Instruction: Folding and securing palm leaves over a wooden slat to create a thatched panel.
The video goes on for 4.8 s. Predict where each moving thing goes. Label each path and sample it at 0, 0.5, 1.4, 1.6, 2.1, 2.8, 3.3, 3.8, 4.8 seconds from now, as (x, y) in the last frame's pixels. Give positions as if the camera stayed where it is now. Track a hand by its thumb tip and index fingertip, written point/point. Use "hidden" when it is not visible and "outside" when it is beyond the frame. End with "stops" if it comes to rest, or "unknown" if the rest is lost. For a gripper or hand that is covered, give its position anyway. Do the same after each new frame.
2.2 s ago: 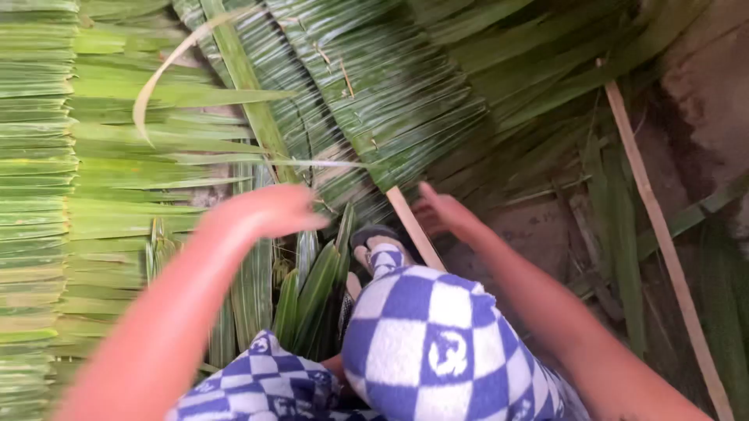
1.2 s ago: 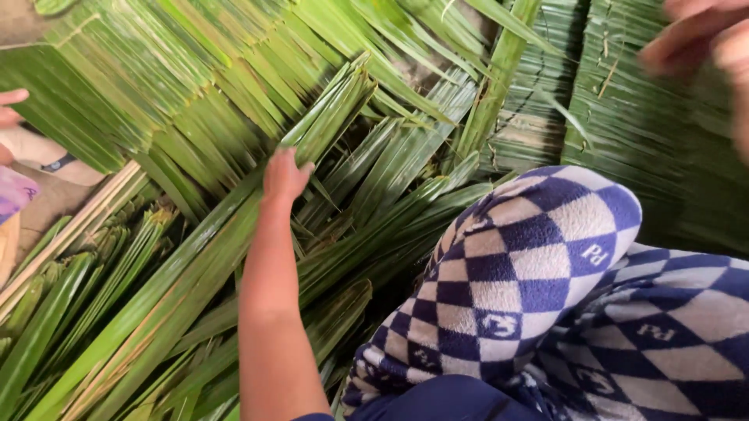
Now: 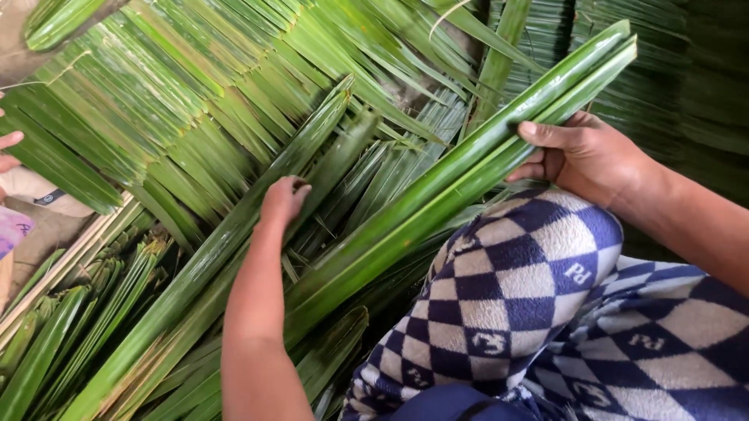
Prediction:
glossy green palm leaf: (404, 226) (400, 236) (430, 222) (435, 219) (448, 217) (503, 204) (547, 181) (587, 200) (517, 215)
brown-spotted palm leaf: (275, 222) (339, 200) (420, 200) (427, 199) (447, 197) (535, 190) (618, 163) (654, 172) (525, 195)
left hand: (309, 192)/(302, 184) (375, 162)/(366, 153) (429, 179)/(424, 168) (430, 180)/(426, 172) (451, 173)/(448, 167) (464, 187)/(458, 189) (492, 169)/(491, 152) (545, 164)/(540, 167) (513, 197)/(493, 192)
right hand: (529, 126)/(525, 131) (490, 149)/(482, 138) (509, 142)/(499, 132) (517, 137)/(509, 131) (539, 109)/(537, 109) outside/(734, 45) outside outside (604, 226)/(600, 235)

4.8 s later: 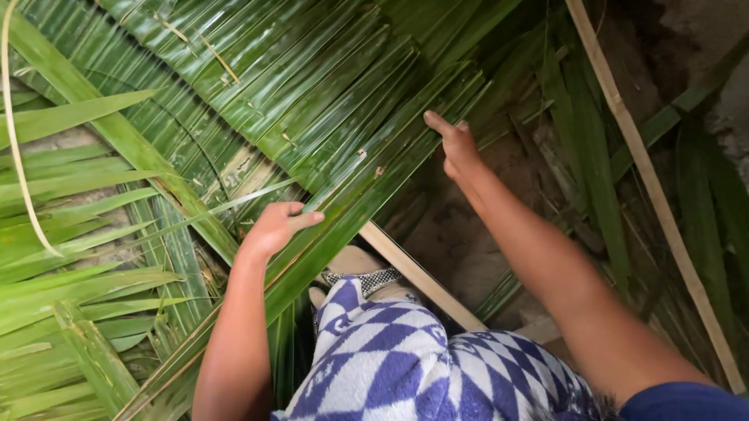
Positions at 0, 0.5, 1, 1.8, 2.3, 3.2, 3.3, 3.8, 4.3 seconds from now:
glossy green palm leaf: (349, 214) (335, 228) (349, 212) (341, 210) (345, 214) (353, 207) (350, 203) (364, 196) (378, 184)
brown-spotted palm leaf: (328, 199) (316, 211) (327, 194) (322, 193) (326, 196) (330, 190) (328, 185) (337, 175) (349, 163)
left hand: (321, 219)/(311, 218) (325, 215)/(304, 207) (339, 206)/(315, 198) (334, 220)/(314, 193) (350, 241)/(318, 200) (372, 226)/(317, 214) (370, 206)/(318, 203) (347, 176)/(341, 184) (370, 159)/(361, 164)
right hand: (419, 117)/(430, 117) (406, 126)/(415, 132) (370, 175)/(370, 179) (351, 175)/(361, 173) (351, 175)/(362, 172) (360, 167)/(368, 169) (361, 168)/(368, 169) (362, 165)/(370, 166) (367, 159)/(377, 161)

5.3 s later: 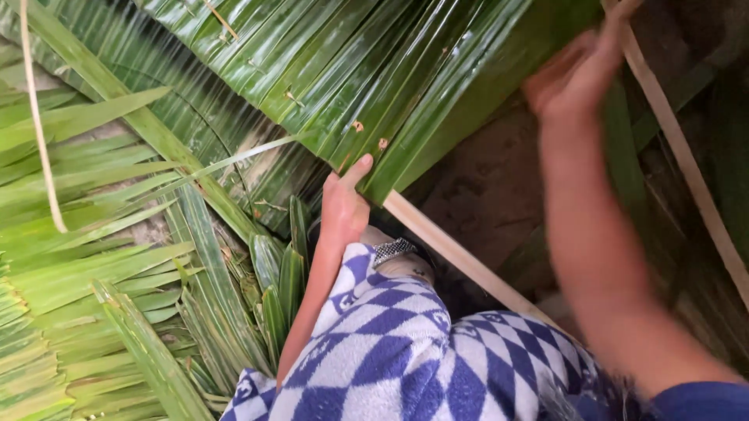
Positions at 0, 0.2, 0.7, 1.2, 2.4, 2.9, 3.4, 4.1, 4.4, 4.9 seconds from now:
glossy green palm leaf: (427, 134) (421, 135) (413, 143) (412, 143) (401, 132) (404, 137) (396, 121) (386, 116) (384, 110) (373, 108)
brown-spotted palm leaf: (377, 111) (372, 119) (369, 131) (269, 238) (246, 274) stops
left hand: (365, 163)/(369, 151) (367, 158)/(354, 153) (364, 165)/(353, 159) (195, 306)/(183, 284) (348, 188)/(357, 198) (336, 187)/(351, 201) (326, 178)/(337, 193) (335, 177)/(343, 185) (333, 175)/(341, 187) (319, 174)/(324, 182)
right hand: (612, 31)/outside (476, 114)/(436, 127) (393, 154)/(397, 160) (390, 166)/(405, 170) (385, 161)/(393, 163) (387, 166)/(392, 168) (371, 161)/(373, 170) (361, 129)/(380, 131) (362, 129)/(386, 128) (344, 129)/(361, 127)

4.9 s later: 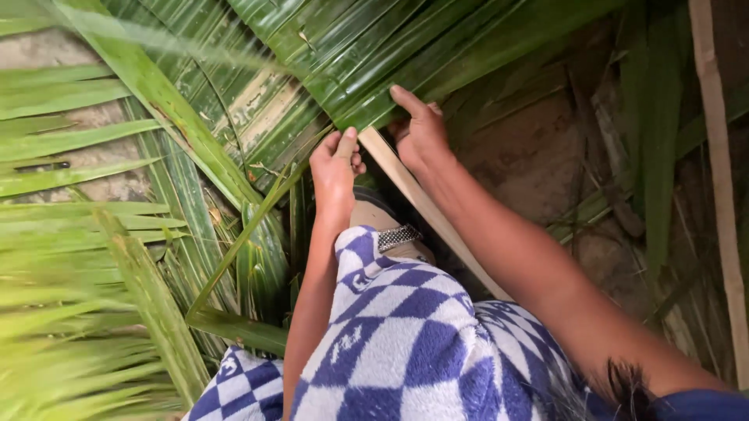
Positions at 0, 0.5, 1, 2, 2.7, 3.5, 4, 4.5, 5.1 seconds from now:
glossy green palm leaf: (424, 64) (425, 59) (422, 62) (421, 56) (423, 56) (425, 62) (437, 79) (440, 77) (433, 69)
left hand: (353, 129)/(356, 138) (368, 141)/(384, 145) (363, 135)/(360, 139) (355, 123)/(367, 131) (357, 121)/(366, 131) (360, 101)/(352, 99) (370, 119)/(361, 115) (370, 117)/(358, 114) (363, 111)/(354, 108)
right hand: (387, 84)/(401, 86) (392, 85)/(415, 77) (371, 88)/(399, 85) (386, 90)/(397, 91) (384, 95)/(391, 87) (452, 72)/(451, 66) (469, 76)/(470, 96) (483, 68)/(485, 76) (443, 68)/(445, 89)

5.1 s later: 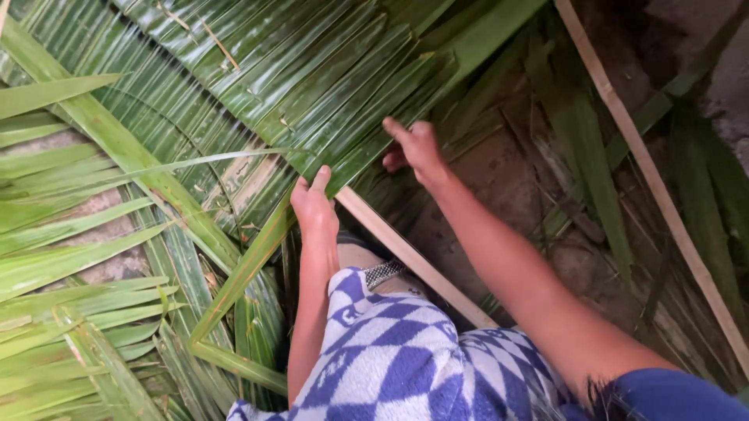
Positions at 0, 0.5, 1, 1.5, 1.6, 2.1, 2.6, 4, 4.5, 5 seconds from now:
glossy green palm leaf: (380, 126) (370, 126) (364, 130) (363, 131) (362, 130) (360, 128) (390, 130) stops
brown-spotted palm leaf: (249, 267) (249, 267) (249, 267) (249, 267) (249, 267) (249, 267) (158, 281) hidden hidden hidden
left hand: (325, 168)/(317, 167) (320, 166)/(314, 163) (314, 165)/(305, 166) (310, 160)/(304, 150) (306, 161)/(302, 153) (287, 162)/(265, 163) (86, 361)/(83, 316) outside outside outside
right hand: (388, 125)/(394, 140) (344, 114)/(380, 117) (324, 155)/(334, 155) (320, 151)/(330, 155) (317, 153)/(329, 155) (329, 150)/(337, 152) (372, 159)/(379, 152) unknown

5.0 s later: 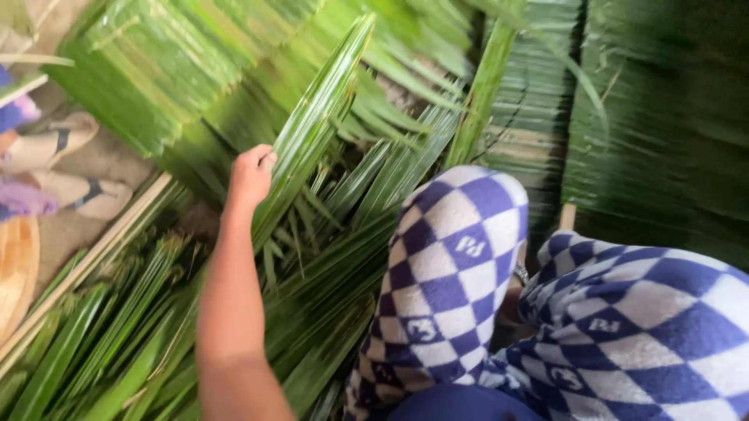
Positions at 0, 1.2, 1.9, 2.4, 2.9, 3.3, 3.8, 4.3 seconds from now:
brown-tipped palm leaf: (267, 205) (491, 209) (515, 207) (519, 203) (526, 199) (523, 205) (546, 202) (581, 208)
left hand: (274, 159)/(275, 153) (503, 212)/(489, 205) (528, 204)/(511, 197) (531, 201)/(521, 188) (556, 209)/(535, 190) (534, 202)/(519, 199) (552, 198)/(539, 192) (535, 197)/(531, 194)

